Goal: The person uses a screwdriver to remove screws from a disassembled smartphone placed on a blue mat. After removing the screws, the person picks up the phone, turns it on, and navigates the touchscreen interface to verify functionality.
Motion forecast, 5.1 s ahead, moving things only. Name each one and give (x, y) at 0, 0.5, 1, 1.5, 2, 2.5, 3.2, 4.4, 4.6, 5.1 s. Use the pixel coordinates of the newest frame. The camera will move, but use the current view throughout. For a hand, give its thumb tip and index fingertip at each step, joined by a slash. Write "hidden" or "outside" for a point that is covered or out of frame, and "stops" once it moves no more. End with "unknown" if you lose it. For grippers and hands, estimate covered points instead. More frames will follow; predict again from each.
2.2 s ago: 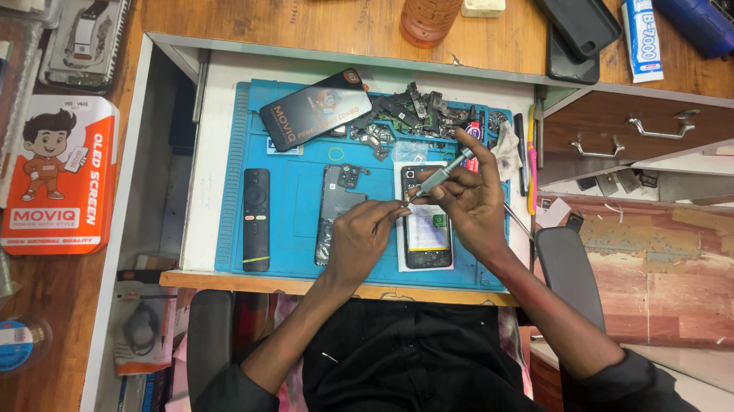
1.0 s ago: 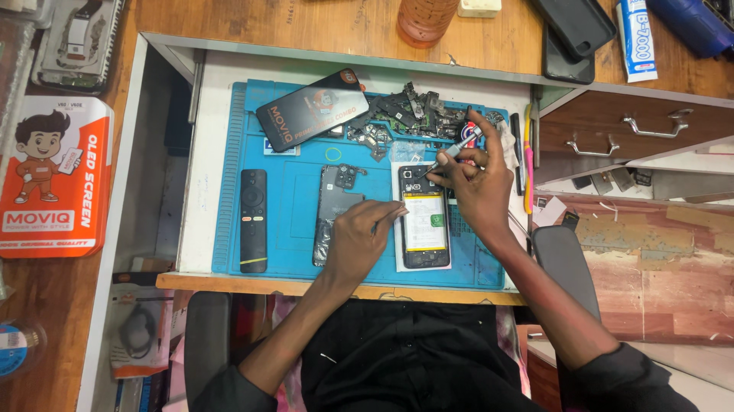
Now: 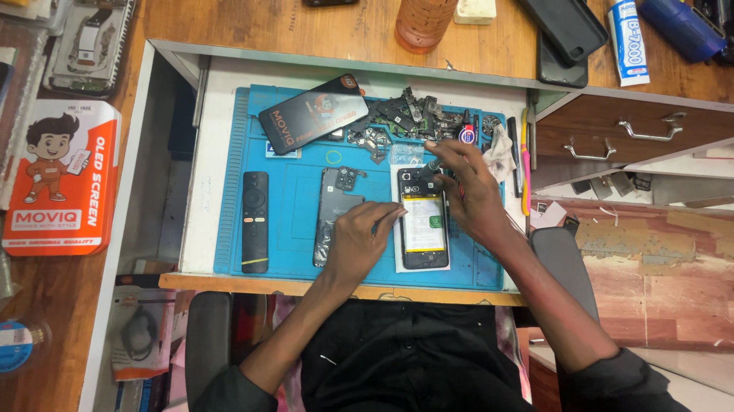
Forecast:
grey precision screwdriver: (437, 165) (433, 164) (438, 180) (434, 181) (450, 169) (447, 170) (440, 174) (435, 177) (442, 178) (429, 189)
right hand: (437, 178)/(430, 145) (431, 178)/(432, 139) (432, 192)/(461, 140) (428, 194)/(456, 141) (441, 180)/(471, 133) (440, 183)/(466, 135) (447, 189)/(429, 165) (434, 189)/(435, 153) (437, 188)/(467, 143) (426, 198)/(451, 153)

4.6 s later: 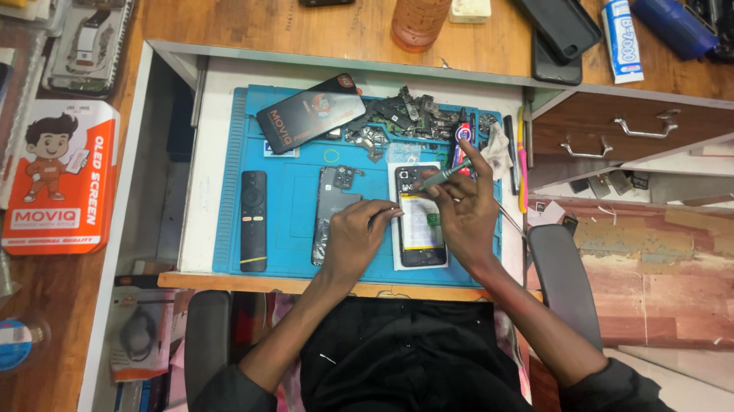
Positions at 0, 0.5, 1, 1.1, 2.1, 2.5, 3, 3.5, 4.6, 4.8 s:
grey precision screwdriver: (439, 177) (427, 188) (437, 178) (432, 168) (410, 163) (409, 167) (413, 165) (435, 202) (458, 263) (461, 268)
left hand: (397, 212)/(395, 206) (398, 213)/(395, 206) (395, 208)/(392, 203) (397, 210)/(392, 205) (403, 221)/(398, 215) (401, 226)/(400, 222) (435, 289)/(437, 275) (404, 245)/(392, 235) (426, 274)/(423, 263) (428, 277)/(424, 265)
right hand: (435, 187)/(463, 142) (424, 197)/(447, 152) (434, 186)/(462, 143) (432, 178)/(458, 135) (411, 173)/(401, 144) (418, 175)/(399, 145) (421, 172)/(405, 140) (432, 214)/(467, 161) (462, 263)/(488, 232) (466, 268)/(492, 242)

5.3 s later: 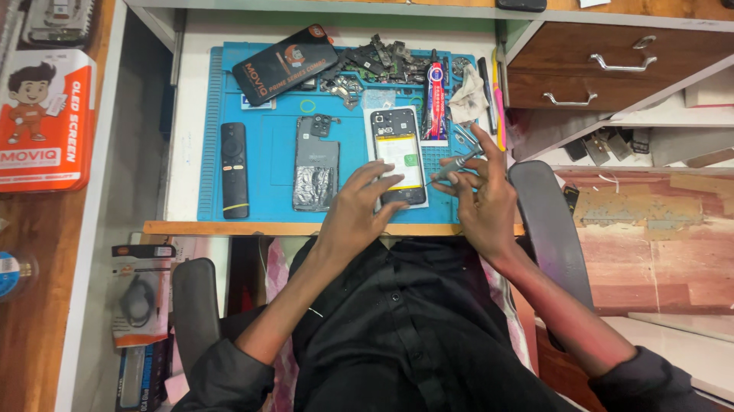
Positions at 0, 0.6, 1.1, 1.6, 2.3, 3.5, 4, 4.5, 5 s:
grey precision screwdriver: (452, 166) (447, 171) (439, 175) (438, 173) (433, 174) (414, 142) (338, 128) (335, 127) (341, 138)
left hand: (405, 208)/(400, 177) (407, 212)/(402, 185) (406, 210)/(400, 184) (407, 209)/(401, 185) (403, 205)/(398, 183) (342, 155)/(341, 142) (283, 134)/(283, 130) (288, 143)/(289, 137) (327, 171)/(316, 153)
right hand: (456, 173)/(475, 127) (449, 179)/(459, 135) (443, 184)/(437, 148) (438, 184)/(437, 149) (435, 182)/(436, 144) (401, 153)/(435, 102) (332, 145)/(341, 91) (326, 141)/(342, 89) (341, 143)/(364, 94)

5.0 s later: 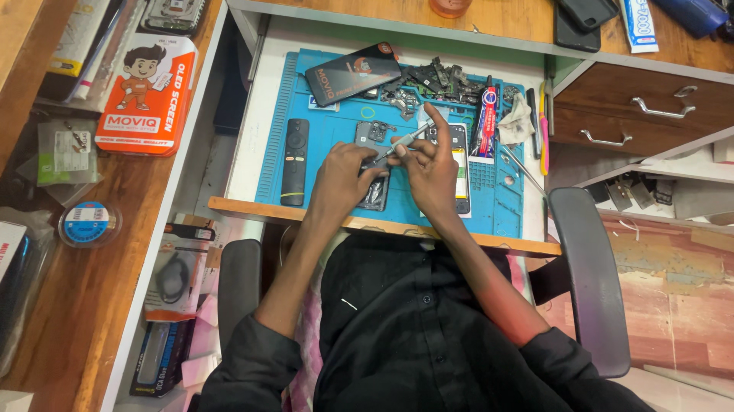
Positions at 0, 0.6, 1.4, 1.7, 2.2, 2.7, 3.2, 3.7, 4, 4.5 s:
grey precision screwdriver: (400, 144) (412, 142) (421, 138) (422, 139) (425, 140) (493, 175) (503, 185) (503, 186) (501, 185) (481, 196)
left hand: (383, 173)/(375, 155) (385, 163)/(383, 158) (385, 161)/(384, 155) (386, 161)/(386, 155) (385, 162)/(385, 157) (412, 186)/(414, 183) (434, 212)/(443, 207) (439, 212)/(444, 208) stops
right hand: (401, 148)/(429, 107) (410, 146)/(442, 106) (416, 145)/(449, 107) (417, 145)/(452, 107) (420, 144)/(455, 106) (486, 182)/(519, 137) (495, 192)/(530, 152) (496, 196)/(529, 151) (495, 195)/(527, 151) (477, 207)/(484, 172)

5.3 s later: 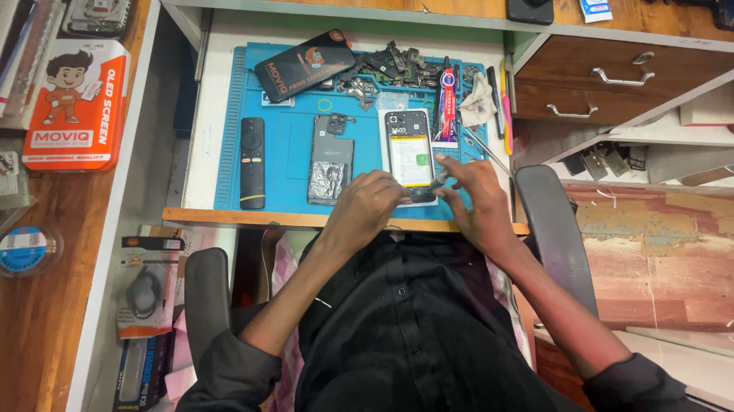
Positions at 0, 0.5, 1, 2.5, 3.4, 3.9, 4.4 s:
grey precision screwdriver: (439, 180) (446, 174) (436, 180) (459, 177) (466, 173) (457, 177) (449, 180)
right hand: (440, 191)/(443, 156) (441, 186)/(471, 135) (433, 190)/(459, 142) (454, 189)/(473, 143) (470, 181)/(492, 139) (459, 186)/(476, 149) (454, 188)/(462, 156)

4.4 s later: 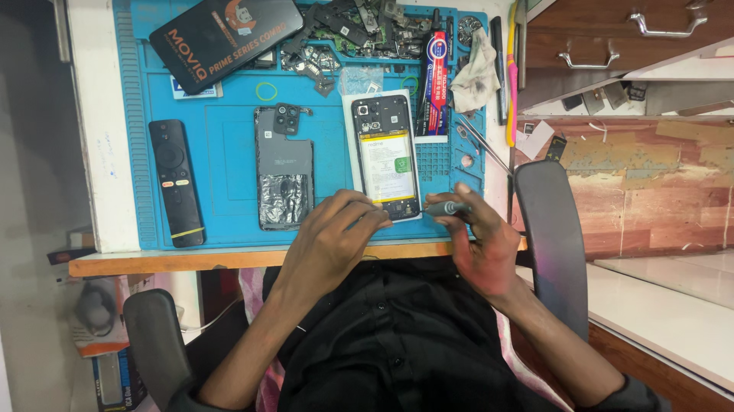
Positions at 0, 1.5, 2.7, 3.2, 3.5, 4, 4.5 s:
grey precision screwdriver: (444, 208) (423, 218) (433, 223) (438, 221) (436, 223) (423, 231) (422, 228)
left hand: (384, 229)/(383, 218) (388, 238)/(383, 230) (390, 246)/(390, 235) (390, 246)/(388, 239) stops
right hand: (449, 213)/(462, 185) (435, 222)/(425, 189) (427, 232)/(462, 181) (434, 227)/(460, 186) (430, 229)/(453, 191) (435, 232)/(427, 208) (433, 231)/(428, 202)

